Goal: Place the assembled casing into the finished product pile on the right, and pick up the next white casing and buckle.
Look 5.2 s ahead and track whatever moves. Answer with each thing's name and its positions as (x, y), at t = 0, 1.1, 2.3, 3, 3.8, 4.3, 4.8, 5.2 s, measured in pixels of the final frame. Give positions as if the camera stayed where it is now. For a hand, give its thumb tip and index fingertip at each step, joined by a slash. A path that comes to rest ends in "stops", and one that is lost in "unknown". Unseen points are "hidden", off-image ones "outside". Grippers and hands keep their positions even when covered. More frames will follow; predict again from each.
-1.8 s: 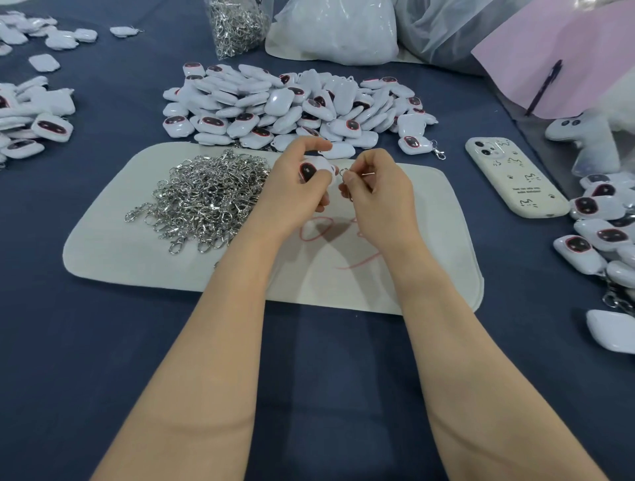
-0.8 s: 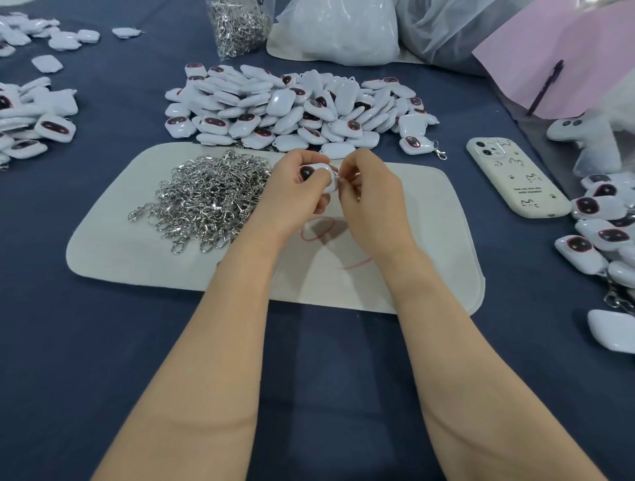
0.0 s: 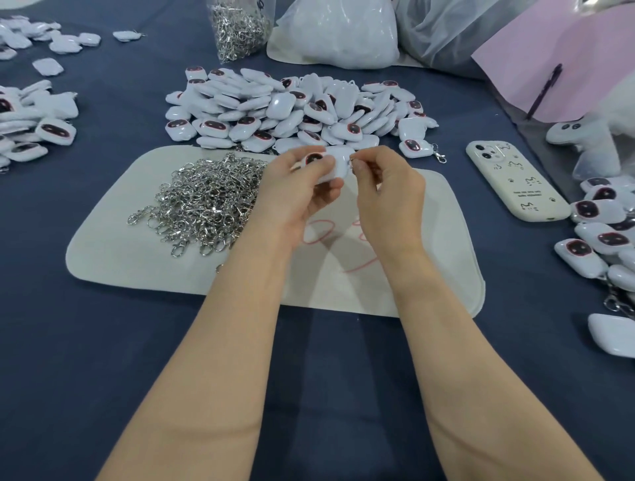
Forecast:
white casing with dark red oval: (325, 165) (320, 174) (321, 172) (324, 163) (324, 167) (311, 163) (326, 165) (429, 168)
silver metal buckle: (353, 164) (344, 168) (347, 168) (347, 153) (352, 155) (353, 172) (344, 191) (427, 206)
left hand: (332, 161)/(327, 151) (323, 167)/(324, 168) (327, 167)/(328, 168) (324, 156)/(327, 160) (328, 161)/(326, 163) (318, 160)/(318, 155) (320, 157)/(331, 149) (412, 162)/(406, 161)
right hand: (362, 162)/(352, 162) (353, 162)/(346, 168) (352, 169)/(350, 165) (351, 157)/(347, 153) (355, 153)/(352, 155) (346, 172)/(342, 175) (342, 153)/(341, 165) (436, 160)/(441, 160)

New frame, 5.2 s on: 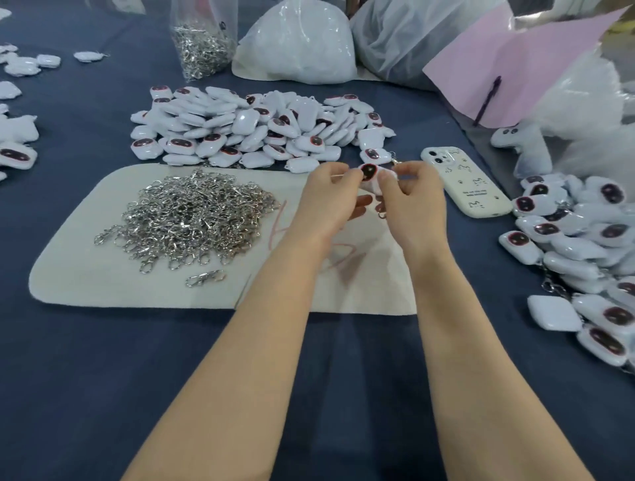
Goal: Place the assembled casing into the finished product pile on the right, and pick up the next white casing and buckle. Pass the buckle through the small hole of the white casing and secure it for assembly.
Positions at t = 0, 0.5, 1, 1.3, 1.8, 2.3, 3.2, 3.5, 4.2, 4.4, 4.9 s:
white casing with dark red oval: (372, 177) (592, 224) (597, 238) hidden hidden hidden hidden hidden hidden hidden hidden
white casing with dark red oval: hidden hidden hidden (293, 167) (320, 153) (225, 155) (270, 180) (262, 181) (270, 184) (269, 183) (276, 183)
left hand: (363, 171)/(359, 169) (575, 209)/(557, 233) (319, 147)/(325, 147) (236, 161)/(237, 157) (255, 159)/(260, 156) (227, 151)/(234, 153) (282, 183)/(288, 167) (267, 182)/(283, 161) (288, 175)/(290, 177) (285, 172)/(288, 175) (292, 176)/(293, 177)
right hand: (384, 168)/(389, 167) (583, 229)/(600, 213) (330, 175)/(330, 156) (293, 180)/(288, 150) (314, 138)/(306, 148) (277, 197)/(285, 188) (305, 178)/(300, 173) (310, 176)/(299, 165) (304, 185)/(301, 177) (301, 180)/(299, 171) (305, 175)/(300, 175)

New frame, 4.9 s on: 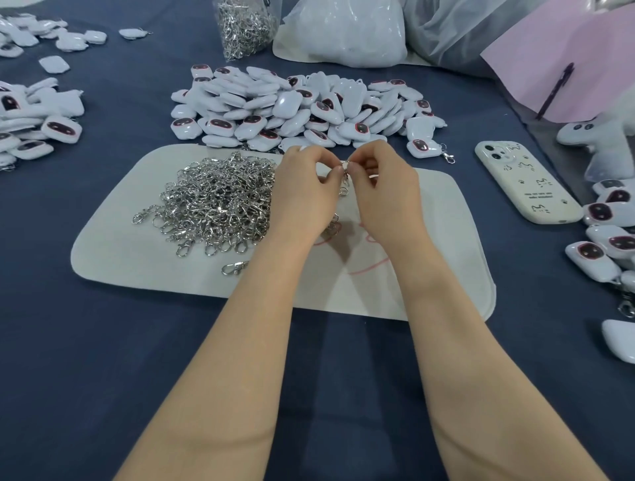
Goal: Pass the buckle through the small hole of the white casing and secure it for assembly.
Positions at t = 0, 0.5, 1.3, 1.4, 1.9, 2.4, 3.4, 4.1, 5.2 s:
white casing with dark red oval: (321, 171) (322, 170) (321, 167) (320, 167) (323, 167) (333, 177) (327, 170) (329, 162) (332, 168)
silver metal buckle: (344, 176) (344, 174) (341, 176) (341, 176) (351, 179) (352, 175) (352, 181) (348, 181) (355, 158)
left hand: (339, 164)/(340, 166) (338, 164)/(340, 167) (330, 159)/(331, 161) (330, 160)/(330, 161) (343, 165)/(337, 140) (342, 178)/(345, 165) (330, 166)/(323, 161) (336, 161)/(331, 145) (331, 160)/(334, 161)
right hand: (353, 164)/(349, 163) (350, 165)/(354, 160) (346, 171)/(346, 165) (347, 171)/(347, 167) (364, 170)/(363, 166) (357, 173)/(356, 169) (362, 176)/(358, 168) (360, 178)/(352, 172) (363, 157)/(354, 151)

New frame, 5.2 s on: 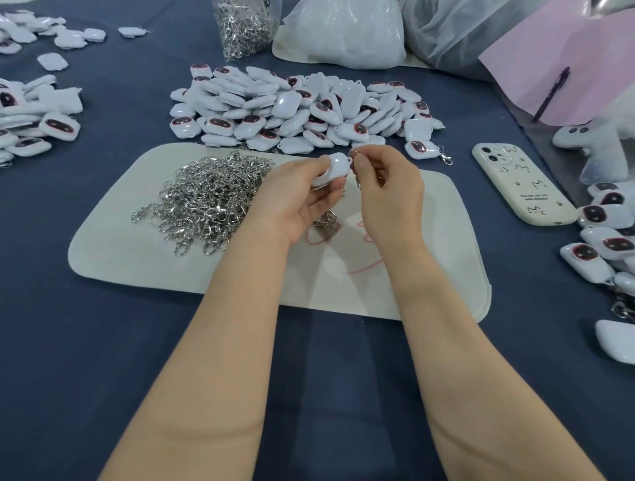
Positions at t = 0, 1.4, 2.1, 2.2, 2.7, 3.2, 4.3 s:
white casing with dark red oval: (330, 169) (328, 167) (329, 153) (329, 154) (320, 164) (320, 166) (331, 144)
silver metal buckle: (353, 159) (351, 160) (348, 169) (347, 170) (353, 175) (342, 161) (348, 184)
left hand: (330, 160)/(333, 161) (324, 157)/(326, 161) (336, 148)/(336, 128) (336, 150)/(337, 129) (313, 151)/(318, 158) (315, 158)/(316, 166) (339, 140)/(343, 120)
right hand: (362, 157)/(353, 151) (358, 157)/(352, 158) (359, 170)/(354, 175) (358, 172)/(352, 178) (343, 174)/(342, 166) (338, 165)/(341, 159) (362, 166)/(354, 171)

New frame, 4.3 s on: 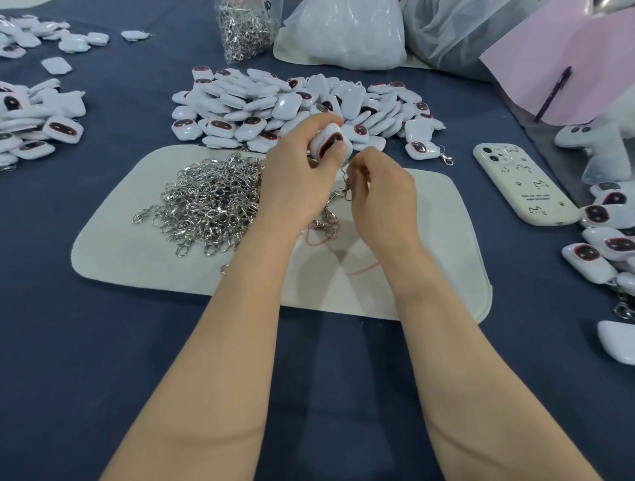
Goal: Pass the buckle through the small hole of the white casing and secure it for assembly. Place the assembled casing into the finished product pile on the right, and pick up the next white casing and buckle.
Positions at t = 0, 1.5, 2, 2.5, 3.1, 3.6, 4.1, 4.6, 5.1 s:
white casing with dark red oval: (330, 145) (325, 159) (447, 166) outside outside hidden hidden hidden hidden
silver metal buckle: (348, 184) hidden (440, 200) hidden hidden hidden hidden hidden hidden
white casing with dark red oval: (355, 133) (355, 133) (355, 133) (355, 133) (355, 133) (355, 133) (358, 128) (364, 134) (289, 160)
left hand: (339, 141)/(343, 121) (324, 143)/(327, 125) (434, 163)/(438, 164) outside (579, 192)/(591, 193) (328, 145)/(331, 141) (348, 130)/(356, 127) (359, 120)/(368, 134) (291, 147)/(294, 146)
right hand: (362, 167)/(353, 172) (356, 156)/(350, 147) (454, 162)/(441, 174) outside (587, 198)/(605, 187) (353, 156)/(355, 137) (341, 139)/(352, 121) (357, 138)/(355, 123) (298, 223)/(310, 193)

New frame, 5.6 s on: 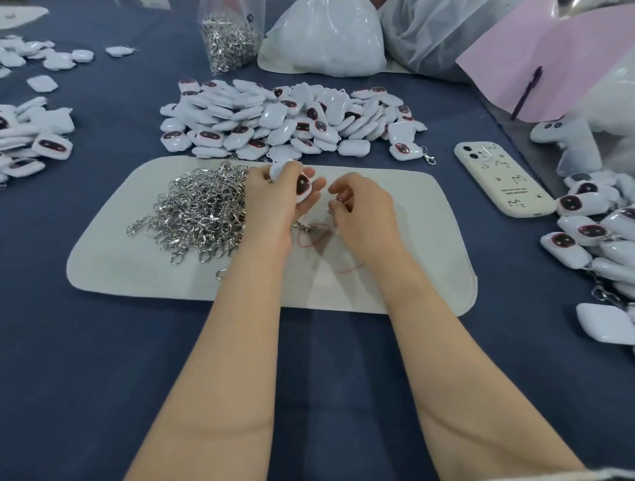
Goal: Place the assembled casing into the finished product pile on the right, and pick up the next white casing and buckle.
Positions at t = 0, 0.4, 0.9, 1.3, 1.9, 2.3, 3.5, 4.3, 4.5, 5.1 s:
white casing with dark red oval: (293, 182) (318, 177) (318, 178) (320, 180) (310, 170) (317, 172) (313, 172) (319, 163) (323, 169) (325, 184)
silver metal buckle: (337, 201) (356, 179) (350, 170) (347, 171) (336, 182) (339, 190) (338, 186) (451, 125) hidden (349, 199)
left hand: (300, 166)/(298, 165) (343, 179)/(346, 177) (340, 183)/(344, 182) (341, 189)/(347, 182) (328, 173)/(331, 169) (332, 172)/(337, 170) (332, 173)/(338, 174) (344, 160)/(350, 155) (349, 163)/(351, 158) (344, 181)/(348, 174)
right hand: (339, 198)/(329, 187) (361, 171)/(363, 161) (362, 170)/(362, 161) (360, 173)/(359, 164) (350, 177)/(342, 168) (345, 174)/(340, 173) (342, 178)/(341, 174) (454, 112)/(442, 108) unknown

